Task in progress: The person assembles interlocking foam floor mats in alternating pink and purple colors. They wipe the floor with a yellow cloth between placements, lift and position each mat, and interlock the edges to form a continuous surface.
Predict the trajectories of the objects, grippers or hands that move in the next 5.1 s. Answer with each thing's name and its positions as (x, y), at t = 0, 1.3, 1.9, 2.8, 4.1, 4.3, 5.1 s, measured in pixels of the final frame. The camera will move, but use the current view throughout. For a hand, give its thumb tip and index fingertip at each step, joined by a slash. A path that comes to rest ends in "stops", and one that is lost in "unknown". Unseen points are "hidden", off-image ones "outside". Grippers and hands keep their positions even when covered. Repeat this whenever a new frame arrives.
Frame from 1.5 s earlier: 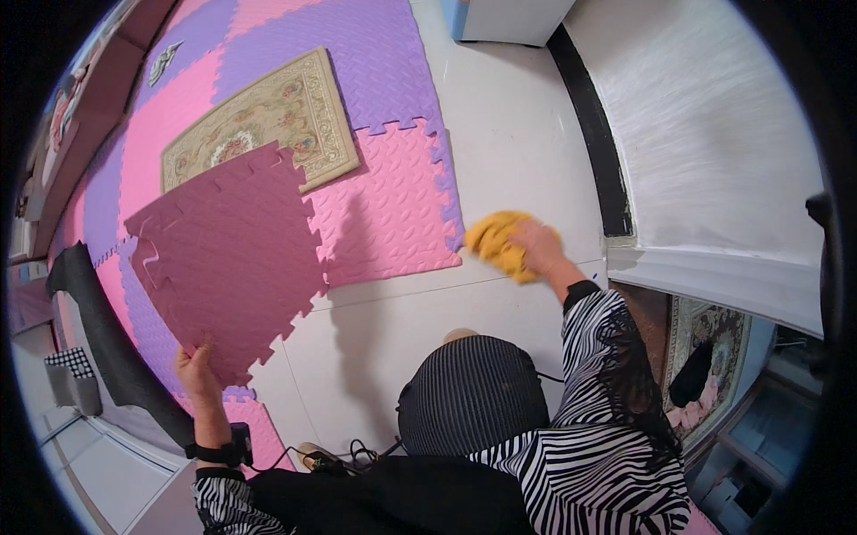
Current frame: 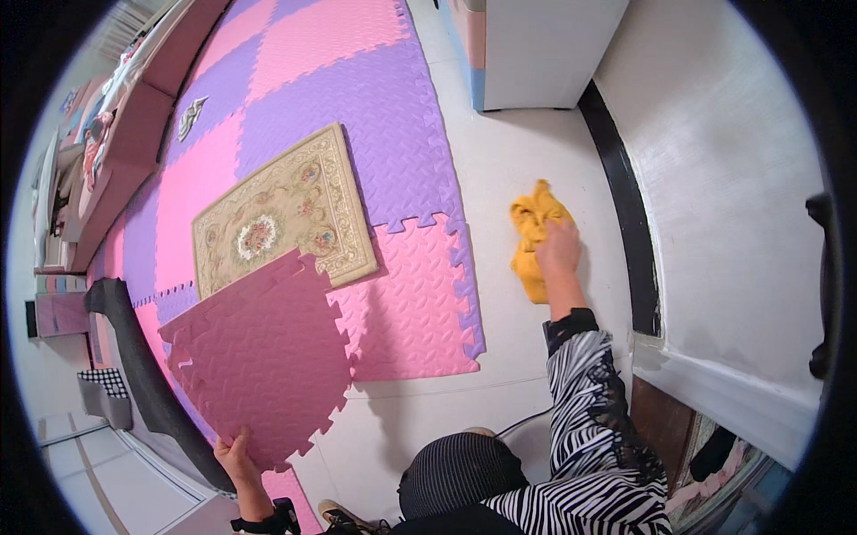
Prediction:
yellow cloth: (538, 238) (577, 138) (611, 371) (544, 254) (551, 360) (625, 438) (508, 253)
stack of pink foam mats: (261, 358) (260, 352) (277, 340) (267, 343) (265, 341) (268, 340) (256, 361)
left hand: (243, 431)/(234, 418) (224, 416)/(213, 399) (244, 407)/(236, 389) (235, 416)/(223, 397) (232, 408)/(223, 392) (234, 407)/(226, 390) (240, 434)/(233, 421)
right hand: (543, 240)/(543, 220) (558, 150)/(566, 131) (601, 385)/(615, 367) (523, 261)/(539, 234) (531, 384)/(523, 367) (611, 434)/(619, 420) (484, 278)/(478, 260)

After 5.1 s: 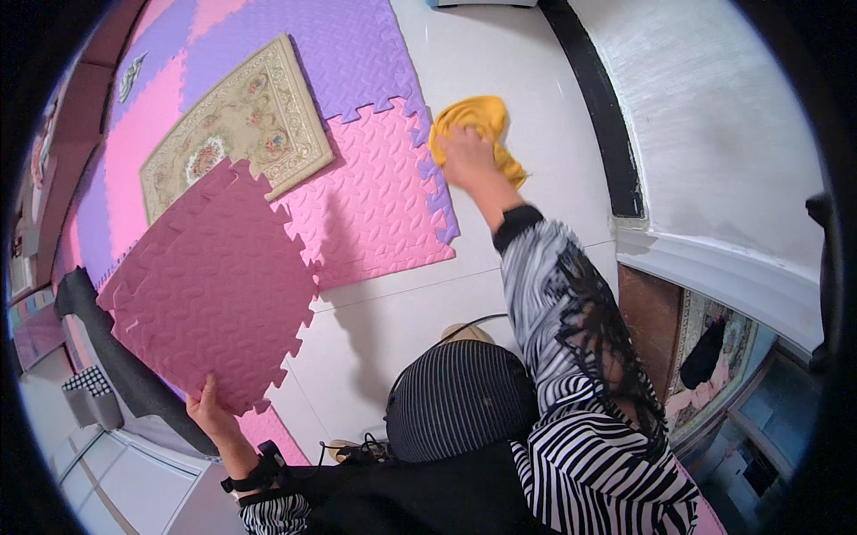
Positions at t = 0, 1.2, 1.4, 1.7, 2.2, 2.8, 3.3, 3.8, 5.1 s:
yellow cloth: (475, 136) (553, 243) (542, 326) (581, 395) (487, 321) (399, 313) (366, 380) (341, 404) (392, 472)
stack of pink foam mats: (214, 286) (238, 350) (242, 360) (233, 375) (261, 471) (353, 506) (400, 519) (438, 492) outside
left hand: (207, 376)/(199, 363) (208, 425)/(205, 415) (209, 427)/(207, 418) (219, 452)/(214, 447) (273, 509)/(271, 511) outside outside (454, 527)/(458, 523) outside
right hand: (452, 163)/(443, 145) (539, 253)/(544, 226) (534, 344)/(526, 320) (582, 382)/(578, 377) (503, 319)/(490, 306) (416, 333)/(399, 314) (365, 373)/(355, 364) (347, 412)/(340, 403) (384, 467)/(383, 460)

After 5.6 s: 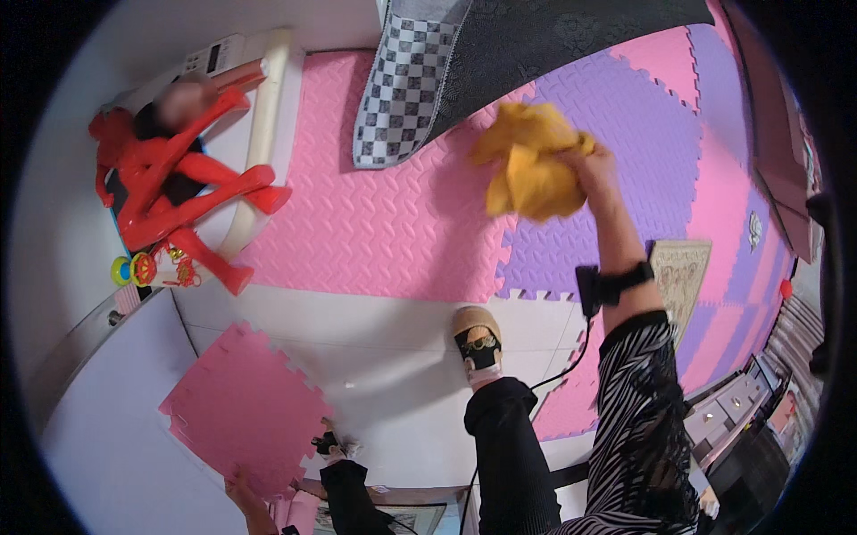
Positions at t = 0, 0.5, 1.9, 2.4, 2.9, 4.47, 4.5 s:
yellow cloth: (533, 162) (371, 286) (456, 108) (432, 267) (450, 56) (349, 252) (337, 272)
stack of pink foam mats: (248, 411) (260, 424) (258, 435) (262, 432) (273, 431) stops
left hand: (241, 466)/(231, 456) (245, 478)/(240, 468) (249, 482)/(244, 475) (253, 484)/(243, 474) (267, 484)/(257, 476) (279, 489)/(271, 479) (278, 490)/(270, 480)
right hand: (548, 150)/(554, 136) (383, 298)/(377, 293) (417, 133)/(425, 128) (445, 240)/(437, 222) (475, 41)/(484, 7) (360, 257)/(356, 238) (351, 278)/(339, 263)

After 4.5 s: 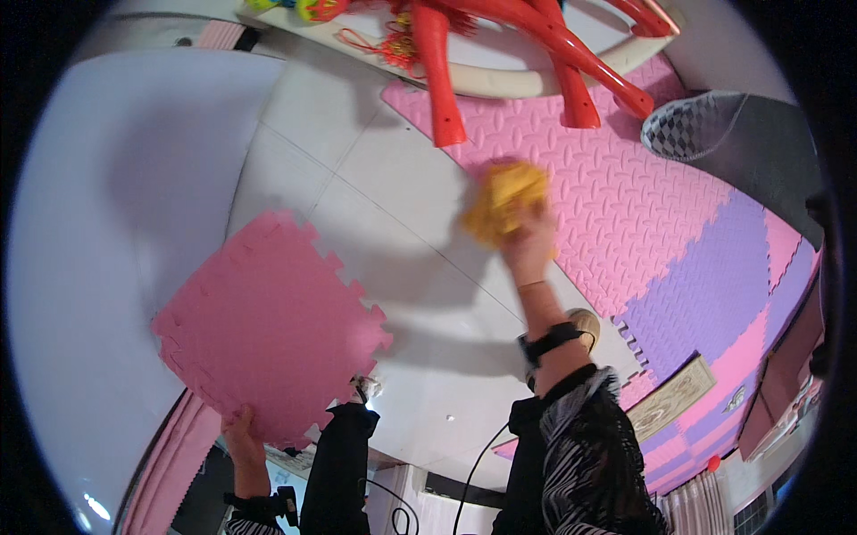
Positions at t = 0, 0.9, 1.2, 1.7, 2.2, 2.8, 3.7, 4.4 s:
yellow cloth: (506, 202) (367, 103) (318, 148) (398, 164) (365, 307) (397, 383) (407, 398) (521, 331)
stack of pink foam mats: (270, 326) (247, 349) (249, 354) (245, 362) (231, 344) (237, 352) (267, 324) (318, 275)
left hand: (245, 407)/(233, 387) (227, 420)/(222, 403) (231, 422)/(226, 406) (223, 436)/(217, 419) (198, 413)/(191, 397) (205, 426)/(197, 407) (211, 388)/(206, 362) (243, 353)/(228, 311)
right hand: (514, 218)/(519, 195) (370, 112)/(389, 76) (313, 173)/(306, 151) (402, 193)/(405, 167) (391, 322)/(390, 301) (401, 375)/(394, 369) (413, 391)/(409, 385) (515, 357)/(517, 346)

